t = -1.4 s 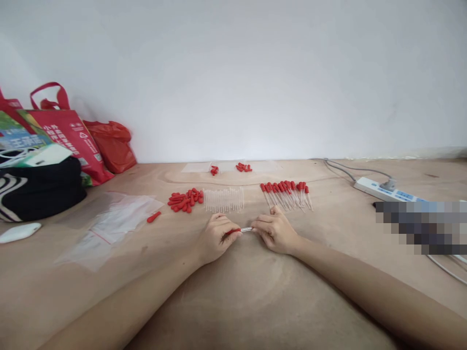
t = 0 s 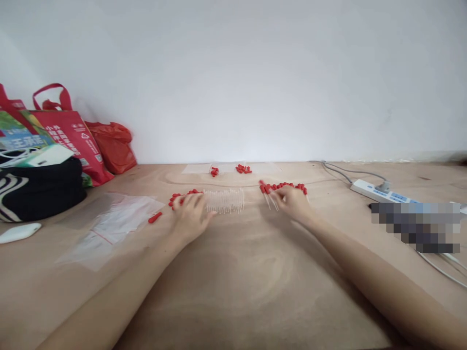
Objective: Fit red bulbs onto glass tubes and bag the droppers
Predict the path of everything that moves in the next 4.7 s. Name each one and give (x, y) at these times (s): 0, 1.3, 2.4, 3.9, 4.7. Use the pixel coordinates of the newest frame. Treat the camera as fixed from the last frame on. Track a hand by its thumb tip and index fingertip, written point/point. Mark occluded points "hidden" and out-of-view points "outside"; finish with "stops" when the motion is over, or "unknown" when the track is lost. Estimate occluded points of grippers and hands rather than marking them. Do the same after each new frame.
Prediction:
red rubber bulb: (155, 217) hidden (233, 222) (236, 228) (234, 230)
clear glass tube: hidden (241, 199) (247, 220) (245, 227) (242, 230)
left hand: (213, 210)/(211, 195) (158, 210)/(162, 203) (235, 225)/(237, 223) (239, 230)/(237, 232) (237, 230)/(234, 233)
right hand: (274, 195)/(273, 203) (243, 199)/(244, 194) (255, 223)/(250, 223) (255, 225)/(250, 229) (247, 229)/(248, 230)

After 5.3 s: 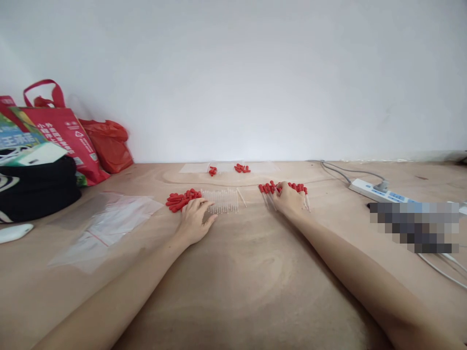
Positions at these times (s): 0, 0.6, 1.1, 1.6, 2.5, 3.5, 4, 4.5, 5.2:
red rubber bulb: hidden hidden hidden hidden (234, 222) (235, 229) (236, 217) (270, 185) hidden
clear glass tube: (241, 196) (241, 196) (241, 194) (249, 195) (246, 222) (245, 228) (246, 221) hidden hidden
left hand: (214, 215)/(214, 204) (209, 207)/(208, 204) (194, 197)/(194, 193) (196, 194)/(197, 194) (237, 224)/(236, 224) (240, 230)/(238, 233) (232, 221)/(237, 212) (220, 214)/(220, 208) (191, 190)/(186, 185)
right hand: (276, 190)/(278, 191) (252, 197)/(253, 196) (244, 197)/(245, 196) (257, 206)/(253, 201) (255, 223)/(250, 225) (251, 228)/(247, 232) (251, 223)/(251, 225) (269, 194)/(271, 190) (219, 205)/(221, 197)

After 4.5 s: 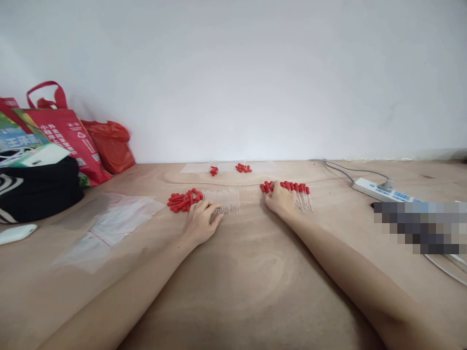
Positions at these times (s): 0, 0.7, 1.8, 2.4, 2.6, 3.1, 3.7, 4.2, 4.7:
pile of red rubber bulbs: (185, 200) (188, 199) (208, 198) stops
bunch of clear glass tubes: (222, 199) (219, 202) (237, 201) stops
red rubber bulb: hidden hidden hidden hidden hidden (218, 201) (229, 199) (235, 224) (237, 220)
clear glass tube: hidden hidden hidden hidden hidden (260, 195) (276, 200) (264, 211) (249, 221)
red rubber bulb: hidden hidden hidden hidden hidden (201, 181) (213, 178) stops
left hand: (221, 214)/(222, 208) (192, 190)/(187, 185) (221, 194)/(220, 192) (218, 199)/(215, 199) (221, 201)/(216, 201) (223, 203)/(220, 204) (224, 204)/(226, 201) (234, 229)/(242, 220) (238, 221)/(240, 223)
right hand: (271, 193)/(272, 190) (221, 205)/(222, 197) (238, 211)/(231, 202) (261, 198)/(263, 194) (261, 197)/(262, 194) (262, 197)/(264, 194) (281, 207)/(274, 202) (268, 214)/(263, 214) (256, 223)/(251, 224)

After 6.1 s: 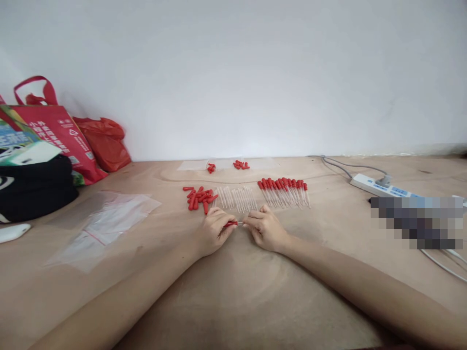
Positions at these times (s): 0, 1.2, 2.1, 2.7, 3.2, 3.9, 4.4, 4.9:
red rubber bulb: (232, 224) (287, 180) hidden hidden hidden hidden hidden hidden
red rubber bulb: (188, 189) (174, 191) hidden hidden hidden hidden hidden hidden
red rubber bulb: hidden (211, 227) (211, 227) (177, 199) (199, 206) (235, 217) (235, 221) (234, 226)
clear glass tube: hidden hidden hidden (250, 194) (252, 198) (245, 216) (244, 221) (244, 225)
left hand: (236, 226)/(237, 225) (179, 191)/(180, 190) (198, 207)/(204, 210) (183, 199)/(179, 200) (178, 197)/(183, 190) (236, 219)/(239, 216) (238, 222)/(240, 223) (240, 227)/(240, 228)
right hand: (246, 224)/(244, 229) (287, 184)/(284, 180) (257, 196)/(258, 197) (252, 197)/(257, 203) (256, 202)/(258, 204) (253, 218)/(251, 220) (252, 222)/(251, 224) (248, 224)/(246, 229)

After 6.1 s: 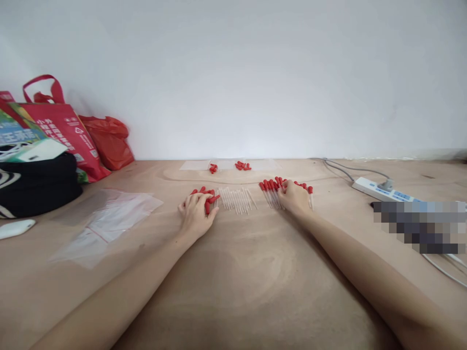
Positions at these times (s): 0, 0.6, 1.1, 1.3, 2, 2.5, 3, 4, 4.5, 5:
red rubber bulb: (216, 197) (216, 198) (219, 198) (227, 218) (232, 219) (233, 225) (234, 231) (260, 182) (258, 186) (257, 185)
clear glass tube: (252, 198) (251, 196) (253, 193) (254, 202) (247, 219) (245, 224) (245, 229) (265, 193) hidden hidden
left hand: (216, 208)/(213, 198) (213, 200)/(210, 199) (216, 202)/(214, 202) (223, 219)/(223, 220) (235, 219)/(234, 221) (237, 223)/(237, 227) (238, 230)/(239, 233) (211, 205)/(208, 200) (217, 209)/(206, 208) (208, 208)/(202, 211)
right hand: (283, 190)/(283, 189) (255, 198)/(258, 200) (257, 197)/(260, 197) (264, 206)/(260, 210) (257, 222)/(252, 223) (256, 225)/(248, 226) (259, 229)/(249, 230) (266, 193)/(266, 188) (260, 191)/(264, 189) (248, 196)/(251, 198)

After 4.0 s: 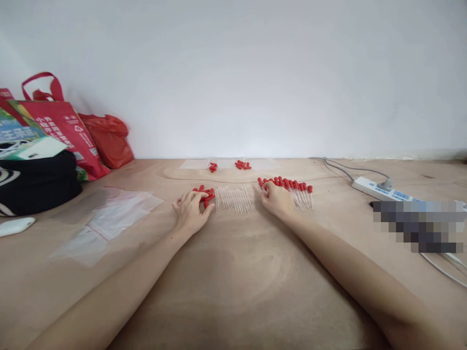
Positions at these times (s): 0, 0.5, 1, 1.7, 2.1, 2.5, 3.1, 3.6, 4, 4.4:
red rubber bulb: hidden hidden (203, 205) (224, 215) (228, 222) (232, 223) (232, 229) (231, 230) (230, 233) (228, 226)
clear glass tube: hidden hidden (246, 195) (252, 195) (251, 217) (244, 222) (244, 227) (242, 229) (243, 231) (241, 225)
left hand: (211, 204)/(208, 199) (217, 208)/(205, 207) (207, 207)/(201, 210) (225, 219)/(231, 212) (231, 223)/(231, 217) (234, 223)/(239, 223) (237, 230)/(238, 232) (239, 232)/(236, 234) (239, 233)/(237, 235) (238, 229)/(235, 229)
right hand: (265, 192)/(266, 188) (260, 190)/(264, 189) (248, 195)/(251, 197) (256, 200)/(254, 199) (262, 222)/(250, 219) (254, 226)/(245, 223) (252, 229)/(247, 231) (247, 230)/(247, 235) (245, 231)/(247, 237) (243, 225)/(242, 231)

